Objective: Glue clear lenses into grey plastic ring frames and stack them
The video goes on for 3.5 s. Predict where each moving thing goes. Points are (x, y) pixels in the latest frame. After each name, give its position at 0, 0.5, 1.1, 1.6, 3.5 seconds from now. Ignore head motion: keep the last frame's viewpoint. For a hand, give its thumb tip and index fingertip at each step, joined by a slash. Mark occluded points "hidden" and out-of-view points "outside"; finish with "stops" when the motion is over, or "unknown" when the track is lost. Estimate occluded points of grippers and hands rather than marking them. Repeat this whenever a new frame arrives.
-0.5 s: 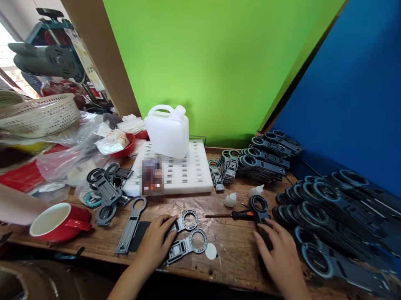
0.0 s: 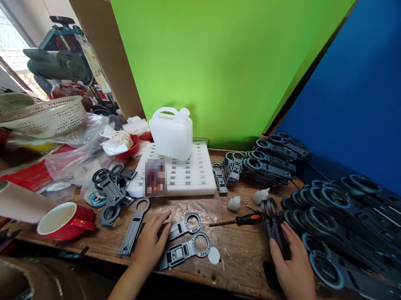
grey plastic ring frame: (275, 229) (200, 236) (211, 234) (209, 233) (155, 201)
grey plastic ring frame: (273, 232) (198, 240) (207, 237) (205, 237) hidden
left hand: (169, 224)/(172, 212) (202, 244)/(209, 231) (168, 203)/(165, 196) (182, 223)/(184, 217) (158, 205)/(159, 197)
right hand: (273, 239)/(278, 222) (207, 258)/(200, 235) (212, 248)/(210, 228) (210, 250)/(208, 230) unknown

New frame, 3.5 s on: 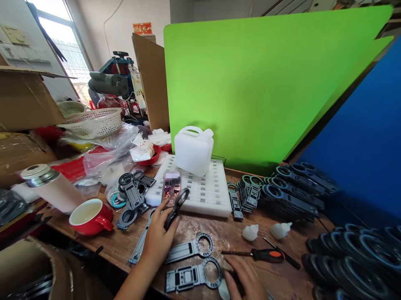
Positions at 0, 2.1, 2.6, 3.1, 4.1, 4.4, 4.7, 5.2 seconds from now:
grey plastic ring frame: (174, 212) hidden hidden (159, 237) (209, 264) (196, 252) (194, 250) (186, 225)
smartphone: (171, 188) (113, 166) (117, 163) (125, 167) stops

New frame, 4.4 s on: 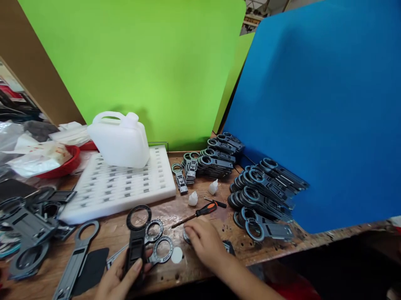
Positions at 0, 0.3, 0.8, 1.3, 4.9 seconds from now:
grey plastic ring frame: (136, 245) (132, 244) (126, 224) (130, 224) (131, 224)
grey plastic ring frame: (226, 247) (226, 247) (226, 247) (201, 240) (100, 243)
orange and black screwdriver: (197, 214) (196, 215) (195, 214) (196, 214) (193, 224)
left hand: (146, 259)/(144, 245) (138, 249)/(139, 245) (124, 226)/(130, 217) (125, 226)/(128, 217) (96, 244)/(111, 229)
right hand: (186, 228)/(182, 229) (207, 213)/(202, 206) (200, 224)/(195, 217) (206, 249)/(202, 232) (204, 230)/(199, 222)

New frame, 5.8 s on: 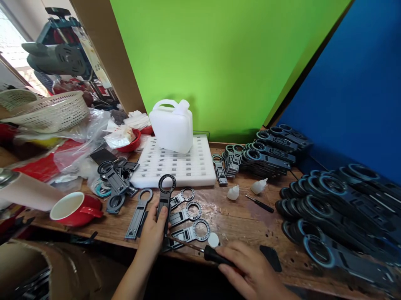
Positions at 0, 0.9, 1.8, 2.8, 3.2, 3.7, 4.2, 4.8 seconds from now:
grey plastic ring frame: (164, 208) (163, 208) (164, 208) (191, 231) (183, 229) (202, 238) (199, 272) (198, 266)
orange and black screwdriver: (207, 253) (201, 250) (202, 252) (254, 219) stops
left hand: (167, 206)/(162, 198) (166, 204)/(164, 199) (168, 208)/(163, 202) (190, 228)/(195, 224) (179, 226)/(186, 226) (198, 259)/(197, 235) (188, 278)/(197, 263) (190, 281)/(198, 251)
right hand: (224, 266)/(213, 253) (221, 266)/(208, 252) (213, 264)/(201, 248) (228, 249)/(221, 226) (199, 267)/(198, 262) (210, 245)/(208, 248) (220, 223)/(215, 223) (203, 221)/(203, 218)

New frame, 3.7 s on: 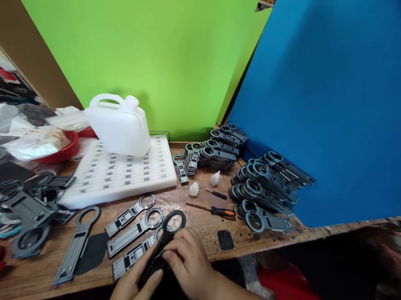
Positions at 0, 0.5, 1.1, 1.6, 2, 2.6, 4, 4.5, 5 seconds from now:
grey plastic ring frame: (161, 246) (155, 286) (154, 282) (158, 263) (156, 261) (150, 262) (166, 249) (164, 251) (161, 253)
small white glue bottle: (215, 178) (215, 178) (215, 178) (215, 178) (215, 178) (215, 178) (215, 178) (215, 178) (224, 180)
left hand: (158, 271)/(158, 244) (147, 297)/(158, 275) (152, 298)/(159, 261) (155, 276)/(160, 249) (151, 267)/(159, 245) (154, 270)/(160, 245) (161, 263)/(164, 243) unknown
right hand: (168, 252)/(166, 255) (181, 223)/(177, 225) (166, 226)/(166, 222) (166, 219)/(167, 216) (167, 219)/(168, 217) (167, 219)/(166, 221) (195, 219)/(191, 217) (213, 190)/(214, 184) (215, 181)/(216, 177)

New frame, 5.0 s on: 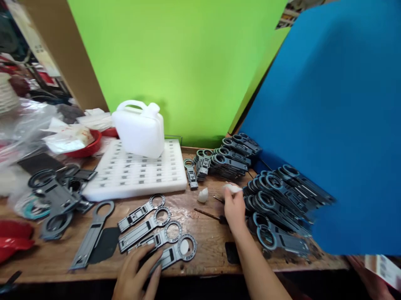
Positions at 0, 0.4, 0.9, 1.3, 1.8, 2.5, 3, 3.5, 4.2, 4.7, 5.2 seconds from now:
grey plastic ring frame: (172, 254) (155, 263) (155, 263) (163, 257) (164, 258) (165, 258) (166, 257) (167, 256) (170, 256) (173, 252) (171, 253)
small white glue bottle: (232, 189) (179, 258) (188, 240) (200, 235) (192, 238) (190, 234) (188, 233) (190, 225) (202, 221) (208, 237) (208, 220)
left hand: (155, 268)/(160, 252) (177, 270)/(180, 249) (178, 257)/(175, 243) (169, 263)/(172, 246) stops
right hand: (224, 189)/(225, 185) (176, 275)/(167, 260) unknown

